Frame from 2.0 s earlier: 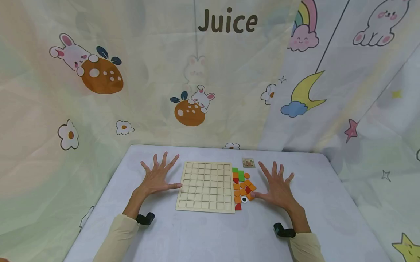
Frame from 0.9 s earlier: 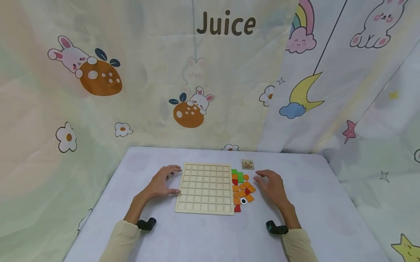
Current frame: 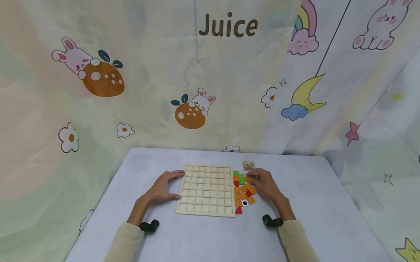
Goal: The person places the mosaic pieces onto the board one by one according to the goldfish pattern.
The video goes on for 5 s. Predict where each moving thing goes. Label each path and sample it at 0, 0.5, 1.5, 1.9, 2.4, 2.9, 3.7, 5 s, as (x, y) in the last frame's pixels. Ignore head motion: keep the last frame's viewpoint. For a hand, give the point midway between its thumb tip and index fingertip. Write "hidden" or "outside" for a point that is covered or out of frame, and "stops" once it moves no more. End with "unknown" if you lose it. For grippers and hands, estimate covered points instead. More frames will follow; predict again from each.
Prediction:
round orange mosaic piece: (247, 178) (248, 179) (249, 176) (246, 177) (240, 180) (230, 183) (213, 187) (198, 190)
right hand: (249, 179) (249, 181) (251, 177) (246, 179) (240, 180) (231, 185) (214, 189) (198, 191)

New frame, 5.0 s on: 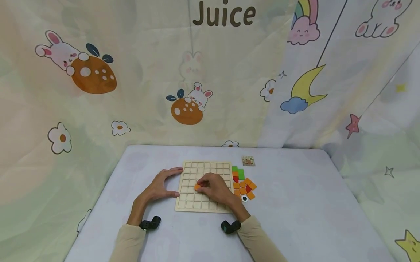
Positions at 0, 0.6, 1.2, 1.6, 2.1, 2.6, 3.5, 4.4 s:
round orange mosaic piece: (197, 187) (190, 188) (187, 189) stops
right hand: (197, 189) (190, 189) (186, 190) (186, 190) (185, 190) (185, 189) (205, 182) (233, 179)

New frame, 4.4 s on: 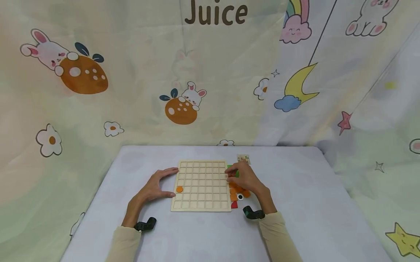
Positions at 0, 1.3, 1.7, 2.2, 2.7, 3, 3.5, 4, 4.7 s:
round orange mosaic piece: (238, 183) (238, 183) (238, 183) (238, 181) (233, 177) (229, 177) (221, 178) (216, 179) (210, 180)
right hand: (228, 178) (240, 184) (238, 185) (239, 183) (234, 180) (229, 180) (221, 180) (216, 181) (210, 182)

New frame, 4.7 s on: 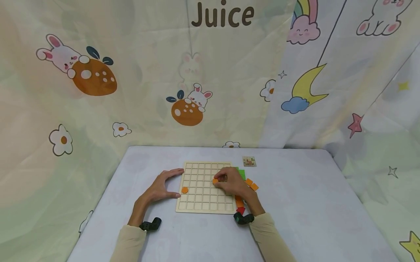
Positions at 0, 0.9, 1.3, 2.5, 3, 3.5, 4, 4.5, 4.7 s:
round orange mosaic piece: (215, 181) (208, 181) (203, 179) (193, 177) (189, 176) stops
right hand: (215, 184) (208, 183) (203, 182) (192, 179) (189, 177) (188, 177) (188, 177) (197, 169) (202, 170)

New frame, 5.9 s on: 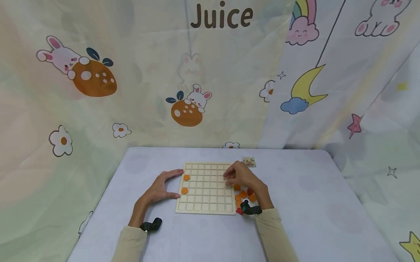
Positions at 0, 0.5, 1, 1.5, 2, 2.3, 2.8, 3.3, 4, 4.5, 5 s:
round orange mosaic piece: (238, 197) (238, 197) (238, 197) (238, 198) (238, 197) (238, 196) (237, 189) (231, 190) (222, 191) (214, 192) (206, 194)
right hand: (226, 182) (237, 189) (240, 197) (239, 200) (239, 200) (239, 198) (237, 192) (231, 193) (223, 193) (215, 194) (206, 197)

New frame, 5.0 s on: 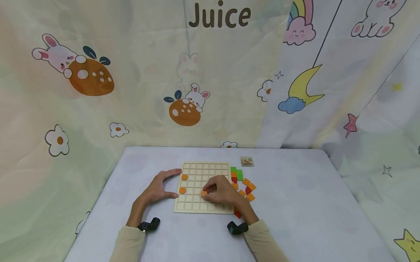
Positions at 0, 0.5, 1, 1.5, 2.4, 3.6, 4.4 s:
round orange mosaic piece: (204, 194) (196, 196) (191, 197) stops
right hand: (204, 196) (196, 198) (191, 198) (189, 199) (189, 200) (209, 193) (231, 195)

